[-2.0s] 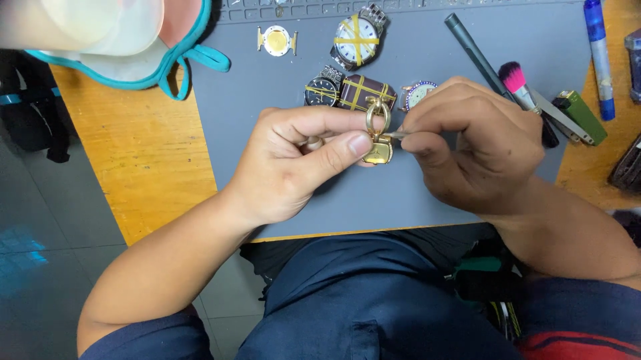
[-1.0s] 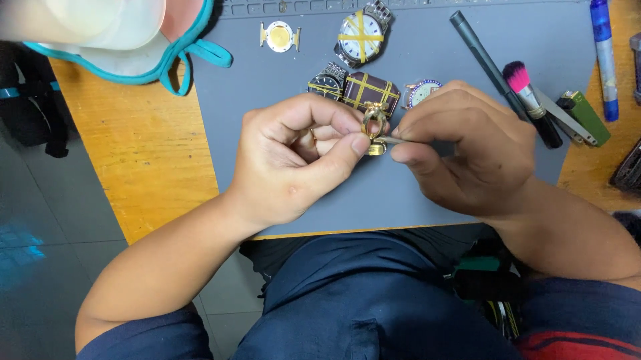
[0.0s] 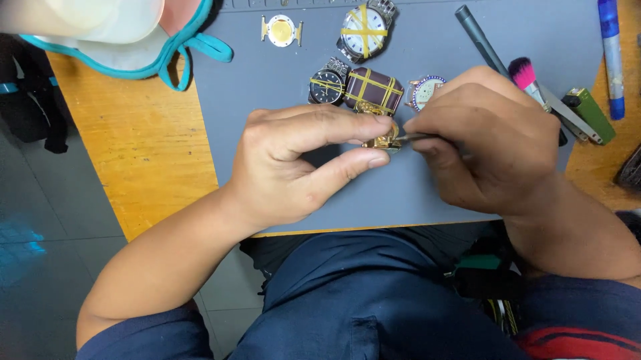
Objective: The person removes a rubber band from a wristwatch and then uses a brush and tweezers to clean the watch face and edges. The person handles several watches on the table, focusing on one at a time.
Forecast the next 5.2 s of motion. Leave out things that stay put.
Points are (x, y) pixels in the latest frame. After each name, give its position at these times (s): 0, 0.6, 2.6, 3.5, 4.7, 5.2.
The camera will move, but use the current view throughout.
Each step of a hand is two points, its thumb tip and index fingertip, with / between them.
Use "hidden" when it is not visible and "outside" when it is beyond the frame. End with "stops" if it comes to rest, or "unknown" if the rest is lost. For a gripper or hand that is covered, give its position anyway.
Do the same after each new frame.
gold watch with chain bracelet: (382, 141) (384, 146) (381, 164) (378, 169) stops
small metal screwdriver bit: (412, 137) (408, 146) (513, 37) stops
metal tweezers: (571, 117) (571, 117) (579, 96) hidden (439, 187) (439, 189)
left hand: (383, 157)/(382, 130) (388, 162)/(389, 140) (393, 176)/(388, 146) (384, 182)/(384, 147) (385, 175)/(375, 144) (385, 181)/(378, 141)
right hand: (425, 144)/(413, 126) (424, 133)/(428, 174) (574, 97)/(579, 100) unknown

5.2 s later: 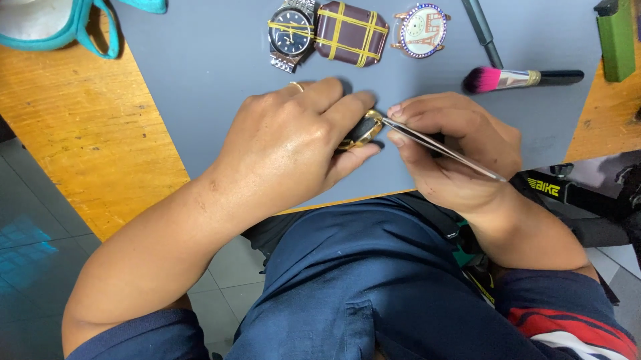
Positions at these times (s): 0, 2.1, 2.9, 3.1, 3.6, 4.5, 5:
gold watch with chain bracelet: (364, 132) (371, 121) (337, 87) (341, 88) (343, 117) (356, 134) (378, 144)
dark grey screwdriver handle: (481, 27) (481, 27) (481, 27) (481, 27) (481, 27) outside outside
metal tweezers: (443, 149) hidden (557, 6) stops
left hand: (377, 145)/(364, 97) (377, 134)/(349, 126) (330, 109)/(325, 84) (348, 109)/(340, 77) (358, 119)/(348, 109) (364, 143)/(394, 130) (388, 169)/(418, 112)

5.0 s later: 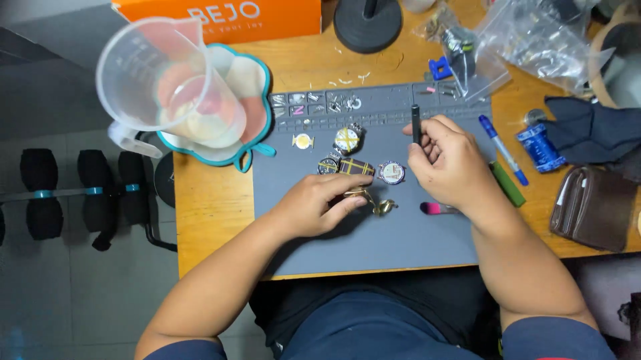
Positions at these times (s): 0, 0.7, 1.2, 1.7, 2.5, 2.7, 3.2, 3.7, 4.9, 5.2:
gold watch with chain bracelet: (357, 193) (362, 190) (357, 199) (358, 206) (350, 191) (353, 191) (353, 191) (353, 188) (343, 179) (344, 178)
dark grey screwdriver handle: (416, 128) (472, 125) (479, 126) (446, 185) (413, 181) (416, 181) (411, 181) (410, 178) (413, 160) (411, 162)
small metal screwdriver bit: hidden (390, 154) (410, 129) (375, 200) (363, 183) (363, 185) (362, 187) (361, 185) (370, 184) (372, 183)
left hand: (361, 203)/(372, 181) (369, 201)/(370, 203) (359, 205)/(364, 202) (361, 211)/(365, 206) (348, 193)/(352, 189) (351, 193)/(355, 187) (349, 192)/(355, 186) (351, 188)/(356, 185) (346, 180)/(358, 179) (354, 189)/(357, 180)
right hand: (416, 147)/(406, 135) (423, 140)/(443, 112) (441, 125)/(435, 118) (412, 193)/(412, 185) (383, 194)/(378, 187) (378, 195)/(377, 190) (379, 199)/(376, 190) (374, 195)/(376, 186) (403, 171)/(390, 172) (409, 175)/(401, 171)

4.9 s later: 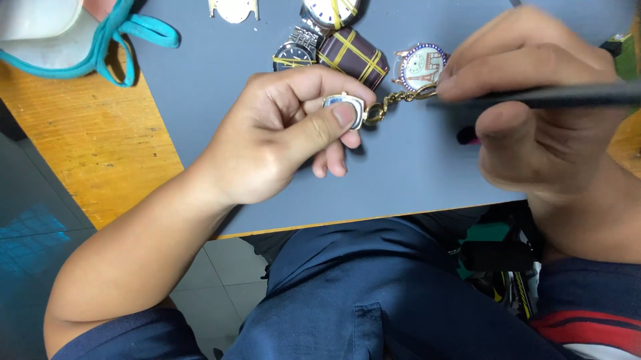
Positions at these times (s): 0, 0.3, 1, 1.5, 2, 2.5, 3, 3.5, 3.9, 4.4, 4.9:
gold watch with chain bracelet: (344, 111) (346, 109) (366, 112) (367, 138) (353, 124) (397, 132) (409, 141) (416, 144) (413, 138) (407, 157) (407, 153)
dark grey screwdriver handle: (546, 97) (537, 98) (527, 174) (536, 214) (600, 129) (476, 88) (499, 103) (502, 120) (512, 103) (449, 95) (450, 88)
small metal screwdriver bit: (400, 122) (406, 124) (397, 154) (408, 173) hidden hidden hidden hidden hidden hidden hidden
left hand: (350, 112)/(372, 102) (365, 129)/(372, 107) (373, 144)/(390, 105) (364, 156)/(374, 116) (359, 153)/(344, 103) (369, 145)/(380, 99) (372, 151)/(378, 118) (367, 153)/(383, 127) (374, 151)/(389, 142) (368, 161)/(384, 194) (369, 157)/(385, 191)
right hand: (498, 115)/(446, 90) (508, 123)/(474, 91) (504, 200)/(471, 164) (531, 245)/(483, 190) (496, 179)/(491, 138) (412, 143)/(410, 114) (417, 152)/(421, 119) (420, 155)/(427, 126) (423, 151)/(423, 115) (431, 149)/(408, 119) (448, 134)/(419, 114)

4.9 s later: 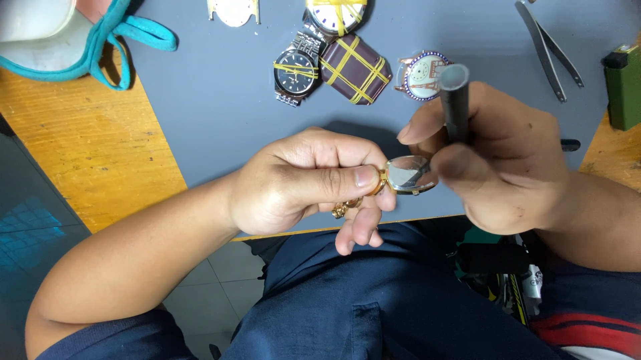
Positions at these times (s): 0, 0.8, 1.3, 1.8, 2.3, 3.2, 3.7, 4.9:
gold watch with chain bracelet: (411, 174) (390, 95) (377, 90) (376, 90) (366, 101) (375, 116) (370, 102) (356, 97)
dark grey screwdriver handle: (455, 108) (521, 194) (518, 198) (557, 183) (528, 241) (454, 218) outside (416, 159)
small metal screwdriver bit: hidden (389, 129) (377, 125) (416, 131) (403, 159) (420, 167) hidden outside
left hand: (372, 177)/(387, 210) (357, 126)/(389, 143) (353, 122)/(382, 136) (353, 129)/(380, 137) (366, 149)/(353, 160) (379, 166)/(380, 151) (360, 147)/(377, 141) (369, 147)/(364, 151)
right hand: (452, 155)/(422, 131) (476, 200)/(492, 182) (446, 192)/(462, 165) (545, 213)/(527, 174) (463, 257)/(444, 205) (439, 149)/(444, 142) outside (416, 131)/(409, 137)

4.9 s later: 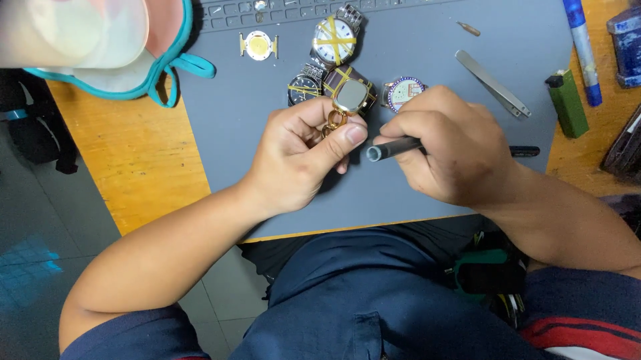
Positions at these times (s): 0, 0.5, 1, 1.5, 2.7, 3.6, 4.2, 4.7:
gold watch with chain bracelet: (351, 96) (323, 78) (315, 74) (319, 71) (349, 98) (349, 113) (343, 107) (334, 93)
dark grey screwdriver handle: (399, 146) (453, 166) (421, 190) (440, 184) (462, 168) (462, 180) (465, 164) (450, 144)
small metal screwdriver bit: hidden hidden (337, 129) (346, 124) (358, 125) (359, 141) (358, 135) (351, 123)
left hand: (361, 132)/(359, 139) (334, 108)/(330, 126) (325, 100)/(321, 123) (328, 102)/(328, 120) (335, 128)/(362, 147) (336, 143)/(362, 166) (333, 142)/(366, 152) (326, 131)/(362, 139)
right hand: (397, 125)/(392, 128) (420, 173)/(412, 151) (392, 192)/(390, 176) (412, 195)/(416, 166) (451, 184)/(442, 149) (446, 188)/(435, 165) (433, 172)/(441, 145) (528, 159)/(517, 114)

